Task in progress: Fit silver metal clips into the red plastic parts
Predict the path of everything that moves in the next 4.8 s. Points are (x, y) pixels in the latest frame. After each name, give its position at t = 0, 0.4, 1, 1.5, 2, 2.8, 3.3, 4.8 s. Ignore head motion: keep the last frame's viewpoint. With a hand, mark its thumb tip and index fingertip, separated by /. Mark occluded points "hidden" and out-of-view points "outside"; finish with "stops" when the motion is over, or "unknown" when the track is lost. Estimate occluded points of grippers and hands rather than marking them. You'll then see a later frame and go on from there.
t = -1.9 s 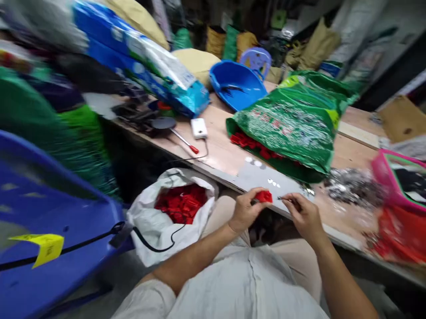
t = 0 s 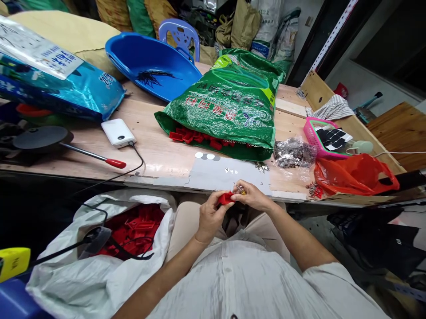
red plastic part: (226, 198) (221, 194) (218, 190) (225, 193) (224, 191) (222, 182) stops
small yellow-handled screwdriver: (240, 191) (237, 170) (237, 181) (239, 185) (243, 184) (235, 186) stops
silver metal clip: (236, 172) (235, 172) (228, 184) (229, 187) hidden hidden hidden hidden
left hand: (232, 203)/(229, 193) (225, 199)/(220, 189) (222, 194)/(217, 180) (228, 198)/(228, 186) (228, 195)/(223, 182) (225, 187)/(227, 177) (225, 187)/(226, 178) (223, 189)/(227, 181)
right hand: (232, 194)/(235, 192) (236, 172)/(236, 172) (230, 186)/(229, 185) (230, 191)/(232, 187) (234, 187)/(235, 187) (234, 188)/(229, 187) (234, 188)/(229, 187) (230, 188)/(226, 187)

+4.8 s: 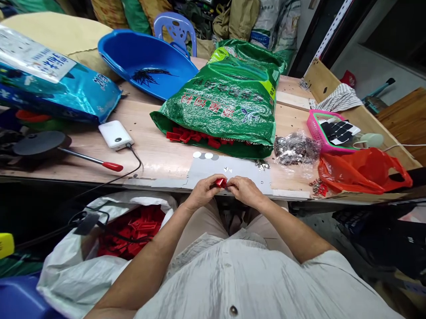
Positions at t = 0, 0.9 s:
red plastic part: (221, 183) (220, 192)
left hand: (222, 189)/(226, 181) (215, 186)/(216, 191)

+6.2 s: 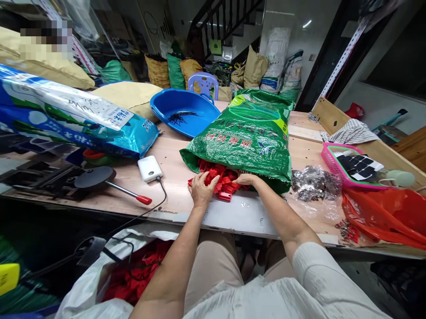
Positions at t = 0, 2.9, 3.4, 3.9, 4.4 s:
pile of red plastic parts: (218, 181) (214, 179) (208, 178) (204, 184) (208, 182)
left hand: (216, 177)/(209, 172) (206, 184)/(196, 178) (205, 182)/(196, 177) (235, 191)/(236, 180) (240, 193)/(240, 187)

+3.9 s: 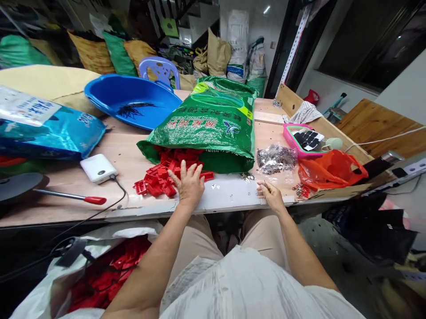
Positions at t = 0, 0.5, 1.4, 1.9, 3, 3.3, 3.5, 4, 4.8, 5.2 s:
red plastic part: (208, 175) (208, 174) (203, 195) (202, 197) hidden hidden hidden hidden hidden hidden
small yellow-handled screwdriver: hidden (258, 179) (252, 176) (243, 185) (244, 180) (249, 179) (252, 180) (253, 181) (255, 183) (254, 197)
small bunch of silver metal clips: (248, 177) (248, 177) (248, 177) (242, 180) (239, 185) (243, 183) (245, 184) (246, 184) (247, 185) (247, 190)
left hand: (202, 177)/(202, 166) (207, 178)/(207, 172) (200, 193)/(199, 190) (199, 192)/(200, 188) (244, 201)/(244, 193) (242, 203)/(241, 197) (240, 200)/(239, 196) (229, 194)/(232, 193) (238, 180)/(240, 182) (237, 189)/(238, 191)
right hand: (261, 186)/(258, 184) (258, 181)/(255, 177) (253, 178)/(249, 175) (244, 188)/(239, 186) (244, 183)/(242, 180) (250, 181)/(247, 181) (252, 183)/(249, 181) (253, 183)/(249, 182) (255, 186)/(252, 185) (256, 197)/(250, 196)

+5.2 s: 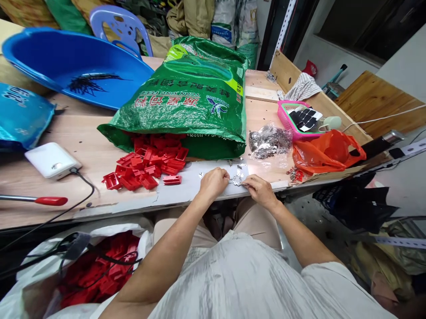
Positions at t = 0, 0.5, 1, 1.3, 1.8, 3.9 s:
small yellow-handled screwdriver: (245, 184) (245, 182) (245, 182) (244, 181) (242, 167) (237, 153)
left hand: (226, 177)/(228, 179) (234, 185)/(237, 182) (234, 184)/(234, 187) (230, 184)/(231, 185) (225, 174)/(228, 169) (224, 159)/(227, 160)
right hand: (247, 185)/(241, 184) (244, 184)/(242, 184) (244, 184)/(242, 184) (243, 185)/(242, 184) (242, 169)/(240, 168) (238, 156)/(236, 156)

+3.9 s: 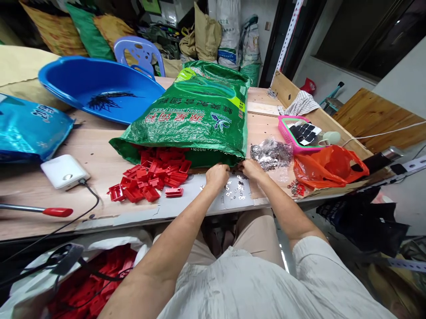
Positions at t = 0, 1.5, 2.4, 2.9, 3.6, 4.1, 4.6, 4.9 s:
red plastic part: hidden hidden hidden hidden (210, 214) (211, 230) (208, 230) (207, 226)
small yellow-handled screwdriver: (240, 166) (246, 168) (246, 176) (246, 180) (252, 187) (244, 189) (242, 185) (238, 185)
left hand: (226, 171)/(229, 172) (227, 179)/(233, 173) (232, 183)/(236, 180) (233, 188)/(235, 186) (210, 205)/(209, 197) (210, 224)/(211, 215) (204, 222)/(207, 215) (203, 225)/(206, 213)
right hand: (240, 169)/(238, 168) (248, 171)/(243, 170) (247, 176)/(243, 176) (246, 182)/(244, 183) (252, 190)/(251, 191) (243, 192)/(242, 192) (241, 188)/(238, 187) (237, 188)/(236, 188)

